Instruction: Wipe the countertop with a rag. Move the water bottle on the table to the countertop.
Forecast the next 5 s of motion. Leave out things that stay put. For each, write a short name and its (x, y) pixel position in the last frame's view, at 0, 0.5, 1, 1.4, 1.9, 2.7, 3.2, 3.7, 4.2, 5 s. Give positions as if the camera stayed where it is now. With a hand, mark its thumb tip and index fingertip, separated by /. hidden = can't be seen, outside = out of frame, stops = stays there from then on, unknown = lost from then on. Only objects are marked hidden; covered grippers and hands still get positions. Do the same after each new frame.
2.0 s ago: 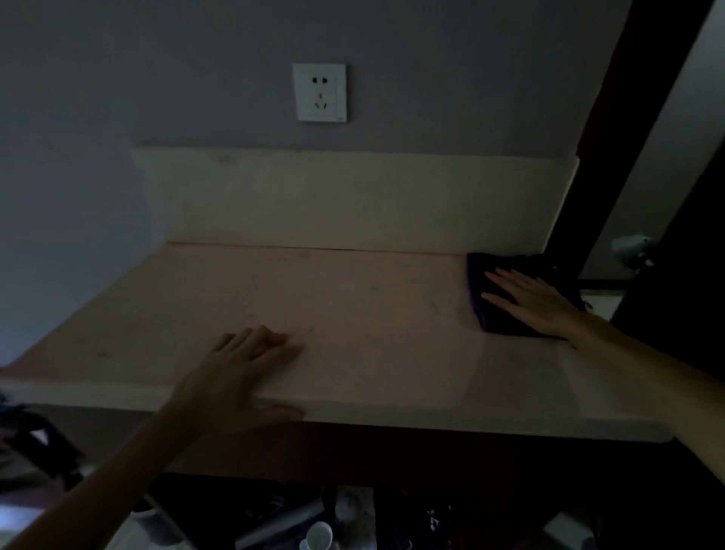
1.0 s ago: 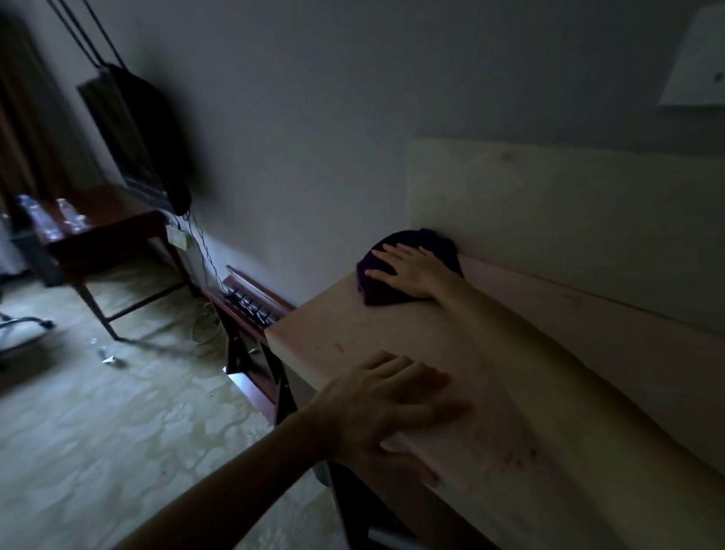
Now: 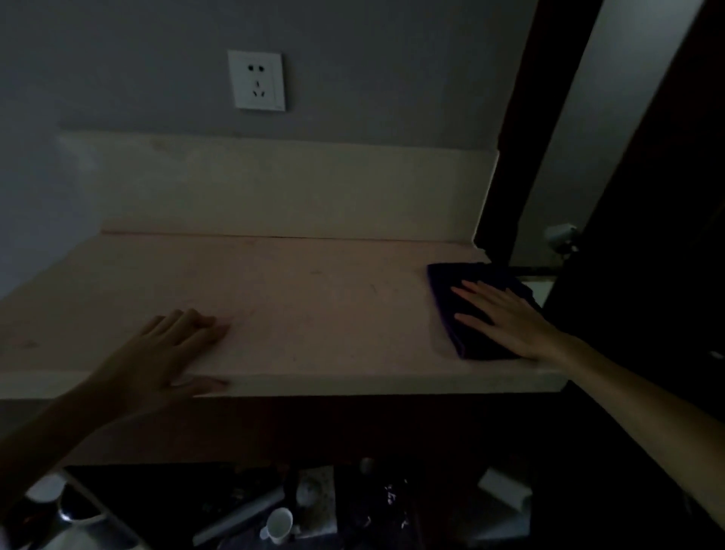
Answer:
dark purple rag: (481, 310) (308, 314) outside (92, 334) (480, 315) (475, 328) (471, 342) hidden hidden hidden
left hand: (218, 379)/(221, 329) (98, 381)/(99, 337) outside outside (331, 364)/(337, 321) (348, 378)/(355, 329) (223, 526)/(222, 507) outside unknown
right hand: (460, 318)/(453, 289) (278, 327)/(283, 291) outside (64, 359)/(68, 317) (454, 322)/(454, 292) (440, 335)/(436, 303) (359, 546)/(351, 528) outside outside outside

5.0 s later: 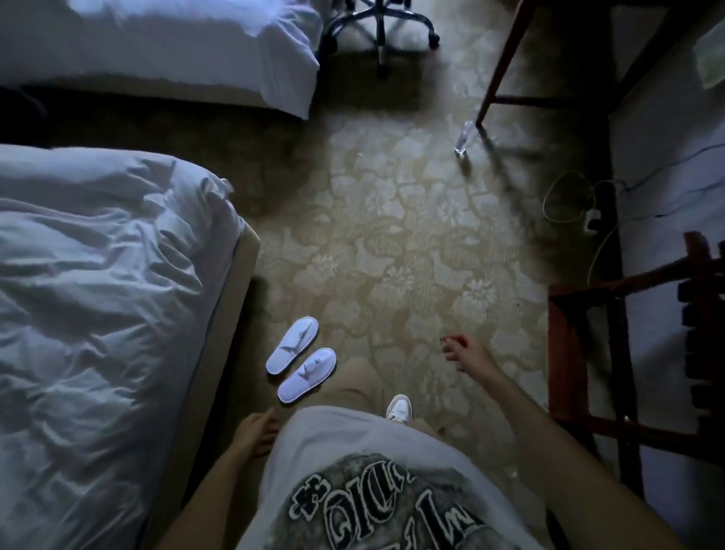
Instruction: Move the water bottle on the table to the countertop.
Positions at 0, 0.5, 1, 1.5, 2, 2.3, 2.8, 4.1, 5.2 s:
blue-capped water bottle: hidden hidden outside outside outside outside outside (506, 0) (492, 549)
white-capped clear water bottle: hidden hidden outside outside outside outside outside (433, 11) (349, 540)
left hand: (277, 414)/(279, 425) (329, 172)/(331, 182) (327, 90)/(329, 92) outside/(356, 3) outside outside outside outside/(510, 16) (463, 523)/outside
right hand: (448, 339)/(444, 342) (471, 253)/(470, 262) (445, 108)/(443, 107) (463, 12)/(459, 14) outside outside outside outside/(432, 16) outside

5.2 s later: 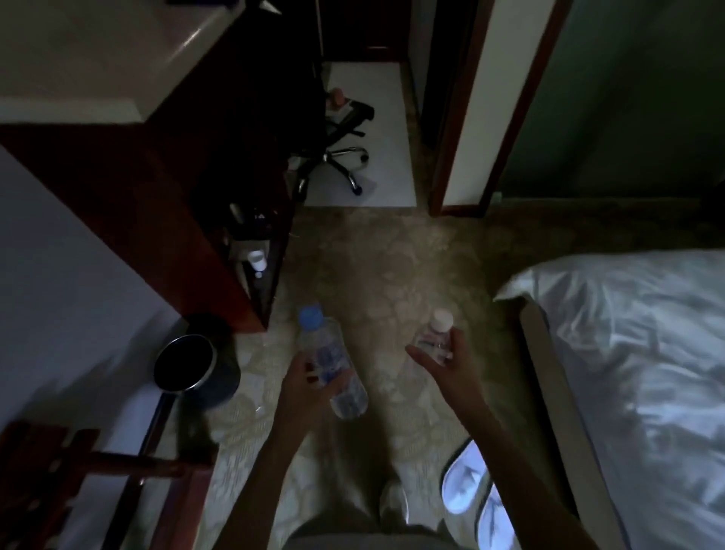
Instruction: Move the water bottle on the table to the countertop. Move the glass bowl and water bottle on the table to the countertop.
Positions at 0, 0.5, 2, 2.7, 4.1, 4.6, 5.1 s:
blue-capped water bottle: (331, 363) (310, 191) outside outside hidden hidden hidden
white-capped clear water bottle: (431, 352) (367, 183) outside outside hidden hidden hidden
left hand: (352, 375)/(330, 354) (321, 195)/(307, 186) outside outside (363, 160)/(368, 164) (394, 220)/(393, 218) (427, 321)/(428, 318)
right hand: (407, 351)/(430, 331) (353, 181)/(365, 172) outside outside (311, 153)/(306, 151) (302, 214)/(299, 217) (290, 324)/(290, 317)

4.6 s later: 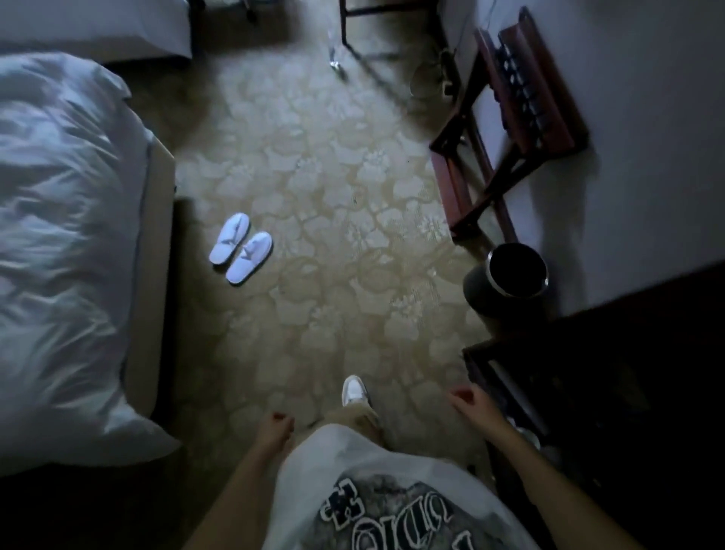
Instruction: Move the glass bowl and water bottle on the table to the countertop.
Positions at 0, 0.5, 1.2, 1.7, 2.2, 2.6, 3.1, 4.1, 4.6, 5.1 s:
left hand: (294, 415)/(295, 418) (253, 252)/(253, 258) (230, 66)/(229, 67) (212, 4)/outside outside outside outside outside outside outside
right hand: (449, 400)/(454, 399) (403, 239)/(405, 239) (353, 79)/(355, 84) outside outside outside outside outside outside outside

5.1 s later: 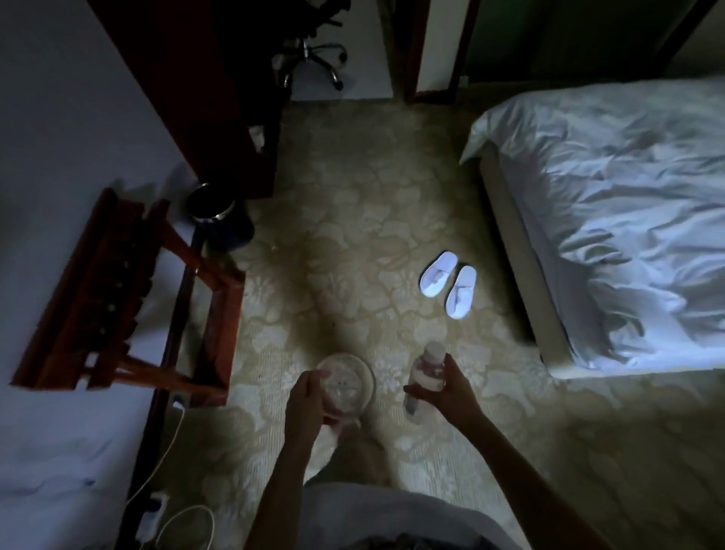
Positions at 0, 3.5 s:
white-capped water bottle with pale label: (426, 378) outside
small glass bowl: (343, 386) outside
left hand: (317, 380)/(331, 380) outside
right hand: (402, 392)/(424, 364) outside

